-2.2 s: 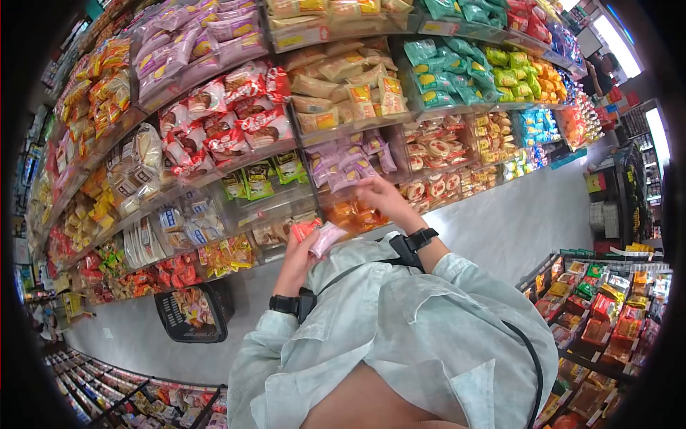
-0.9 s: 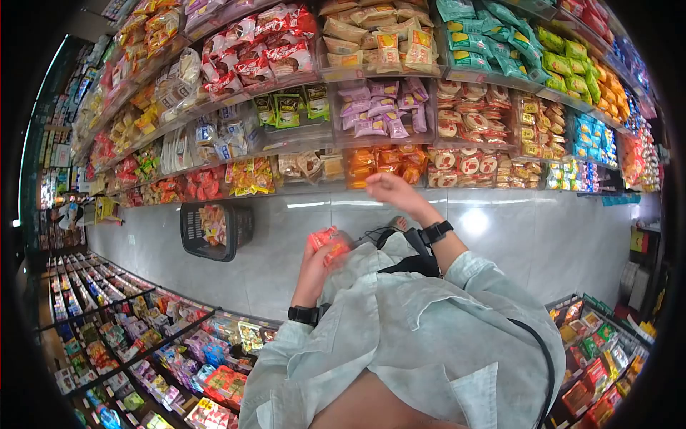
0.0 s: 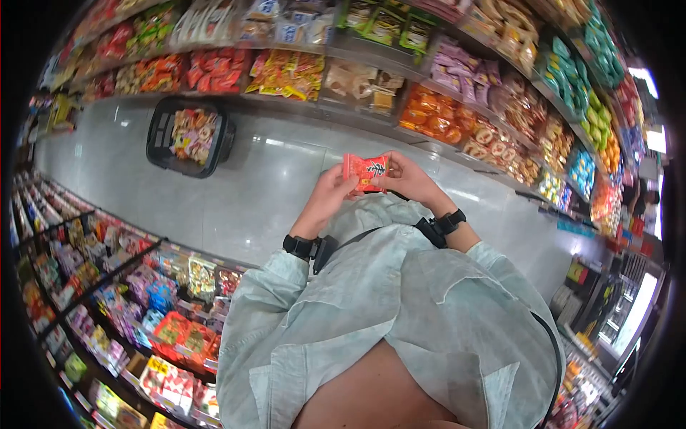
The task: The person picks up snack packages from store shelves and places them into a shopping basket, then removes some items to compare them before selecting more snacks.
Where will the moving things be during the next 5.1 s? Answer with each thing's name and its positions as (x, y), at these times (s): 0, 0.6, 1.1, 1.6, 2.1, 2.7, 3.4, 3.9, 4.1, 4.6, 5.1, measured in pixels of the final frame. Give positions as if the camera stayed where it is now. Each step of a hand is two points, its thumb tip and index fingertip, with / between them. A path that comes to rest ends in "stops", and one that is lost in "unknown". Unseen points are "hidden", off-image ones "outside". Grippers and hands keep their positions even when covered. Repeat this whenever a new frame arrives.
red snack packet: (366, 173) (289, 173) hidden hidden hidden hidden hidden hidden hidden hidden hidden
left hand: (357, 176)/(361, 170) (283, 184)/(286, 176) (212, 173)/(213, 167) (186, 167)/(192, 163) (138, 208)/(142, 203) (125, 179)/(129, 176) (165, 194)/(165, 194) (169, 190)/(165, 192) stops
right hand: (375, 182)/(374, 166) (295, 177)/(295, 162) (228, 74)/(239, 70) (218, 90)/(222, 89) (209, 115)/(212, 118) (165, 122)/(166, 125) (213, 152)/(215, 153) (203, 138)/(210, 130) (197, 145)/(207, 126) (201, 138)/(210, 127) (199, 148)/(207, 127)

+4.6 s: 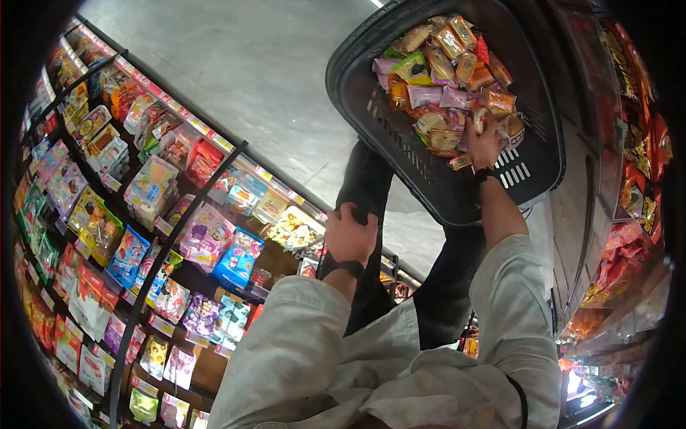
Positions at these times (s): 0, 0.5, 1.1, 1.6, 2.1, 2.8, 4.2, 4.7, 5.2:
round white cake in red-trimmed wrapper: (480, 120) (472, 117) (471, 121) (468, 123) (475, 128) (459, 122) (441, 103) (481, 105) (443, 89)
purple snack packets: hidden hidden hidden hidden hidden hidden (466, 105) (466, 115) (437, 106)
right hand: (465, 120)/(490, 113) (445, 127)/(486, 111) (454, 136)/(482, 112) (454, 141)/(479, 111) (461, 143)/(481, 119) (449, 140)/(472, 113) (435, 119)/(451, 88) (455, 118)/(484, 93) (430, 109)/(457, 76)

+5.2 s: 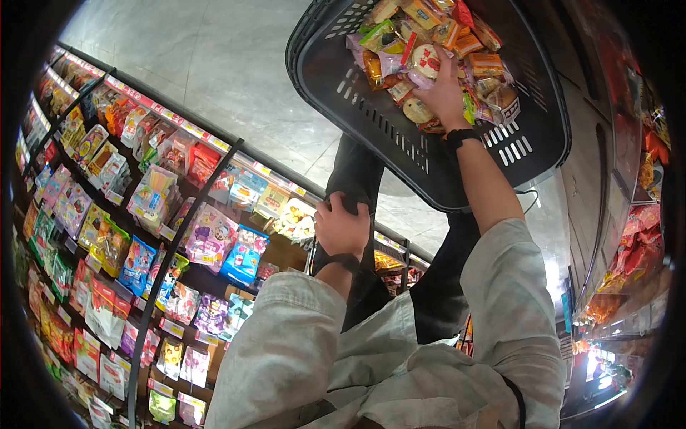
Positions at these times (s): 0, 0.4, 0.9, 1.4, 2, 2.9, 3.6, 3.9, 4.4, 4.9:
round white cake in red-trimmed wrapper: (424, 60) (420, 53) (464, 67) outside outside (457, 426) (509, 409) (526, 399) (549, 382) (595, 349)
purple snack packet: hidden hidden (442, 83) outside outside hidden (496, 401) (515, 394) (530, 392) (555, 378)
purple snack packets: (420, 79) (416, 72) (454, 84) outside outside (440, 427) (491, 402) (511, 394) (527, 391) (551, 379)
purple snack packet: hidden hidden hidden hidden hidden hidden (500, 399) (518, 392) (533, 389) (556, 376)
right hand: (413, 84)/(438, 44) (411, 81)/(435, 39) (431, 88)/(466, 52) outside/(565, 421) outside outside/(463, 418) (491, 407)/(503, 393) (510, 397)/(521, 388) (524, 395)/(535, 386) (550, 382)/(557, 374)

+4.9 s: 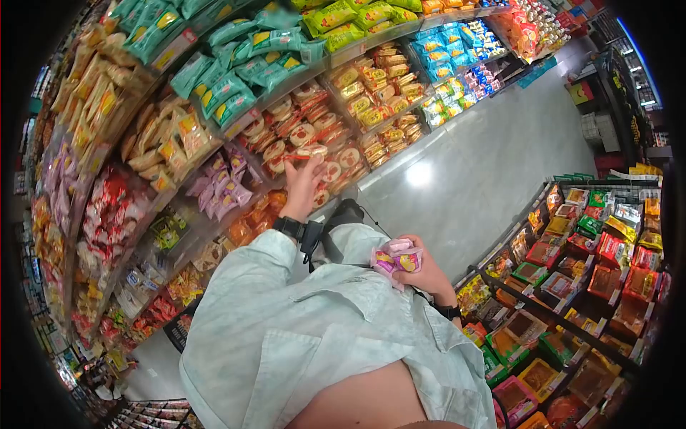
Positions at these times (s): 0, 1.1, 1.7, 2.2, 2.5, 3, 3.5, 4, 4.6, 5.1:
round white cake in red-trimmed wrapper: (310, 153) (316, 117) hidden hidden hidden hidden hidden hidden hidden hidden
purple snack packet: (383, 261) (424, 111) (408, 125) (375, 146) (235, 188) (226, 187) hidden hidden hidden hidden
purple snack packets: (407, 261) (440, 98) (421, 107) (433, 135) (438, 190) (450, 229) (401, 276) (355, 292) (242, 273) (208, 217)
purple snack packet: (398, 246) (423, 94) (404, 104) (412, 142) (415, 190) (428, 222) (380, 278) (318, 308) (205, 309) (196, 307)
left hand: (318, 158)/(296, 156) (331, 108)/(315, 114) (423, 119)/(388, 114) (388, 153)/(370, 130) (237, 188)/(223, 185) (240, 185)/(231, 184) (386, 299)/(371, 279) (323, 325)/(312, 309) (211, 319)/(211, 314) (203, 310)/(206, 310)
right hand: (394, 276)/(397, 240) (435, 110)/(420, 96) (423, 119)/(403, 105) (424, 137)/(418, 138) (430, 187)/(422, 188) (443, 226)/(435, 219) (391, 283)/(385, 273) (348, 289)/(342, 289) (231, 273)/(241, 272) (196, 221)/(202, 210)

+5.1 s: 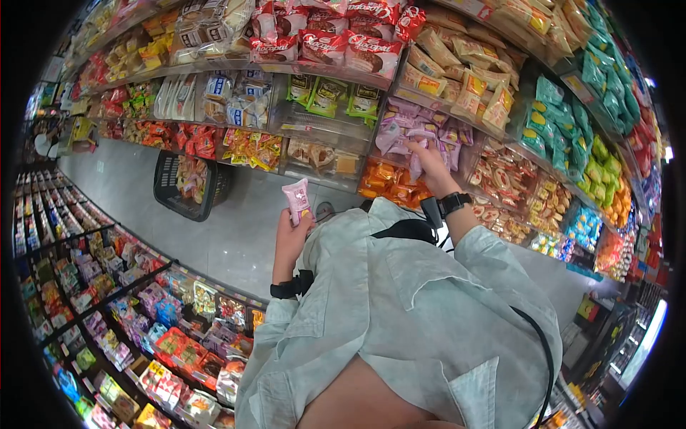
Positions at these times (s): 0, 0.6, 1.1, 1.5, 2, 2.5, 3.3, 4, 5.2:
purple snack packets: (417, 153) (402, 139) (450, 146) hidden hidden hidden hidden hidden hidden
purple snack packet: (298, 199) (328, 184) (348, 168) (313, 174) (321, 184) (382, 162) (404, 149) hidden hidden
left hand: (309, 214)/(304, 213) (340, 200)/(332, 199) (352, 187)/(344, 180) (318, 191)/(314, 186) (318, 200)/(319, 195) (355, 191)/(352, 174) (330, 236)/(325, 228) (270, 297)/(272, 296) (194, 275)/(199, 275)
right hand: (406, 143)/(411, 139) (396, 149)/(394, 132) (442, 156)/(457, 142) (428, 166)/(446, 156) (345, 198)/(351, 170) (383, 173)/(393, 150) (408, 158)/(406, 147) (336, 198)/(335, 191) (173, 197)/(175, 193)

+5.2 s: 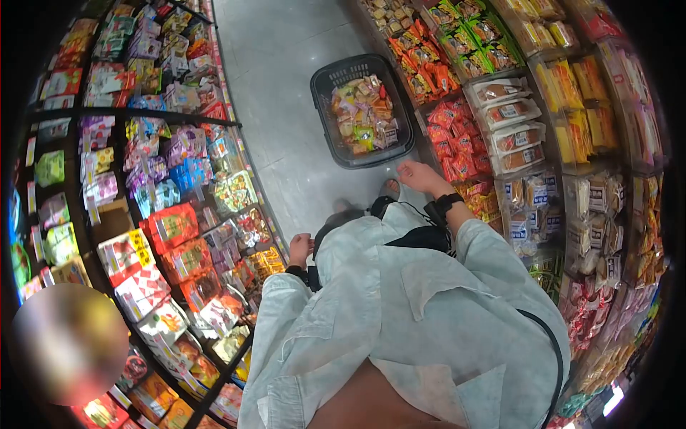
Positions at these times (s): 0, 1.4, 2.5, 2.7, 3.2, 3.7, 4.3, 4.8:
orange wrapped cakes: hidden (373, 84) (349, 89) (317, 69) (224, 44) (185, 45) outside outside
orange wrapped cake: hidden (384, 110) (364, 94) (339, 70) (239, 41) (183, 44) outside outside
left hand: (308, 234)/(309, 235) (373, 87)/(368, 82) (345, 88)/(353, 85) (308, 67)/(331, 66) (217, 39)/(246, 41) (179, 32)/(205, 39) outside outside
right hand: (400, 179)/(400, 170) (378, 106)/(391, 113) (356, 90)/(369, 93) (326, 69)/(349, 68) (219, 47)/(257, 31) (167, 55)/(197, 30) outside outside

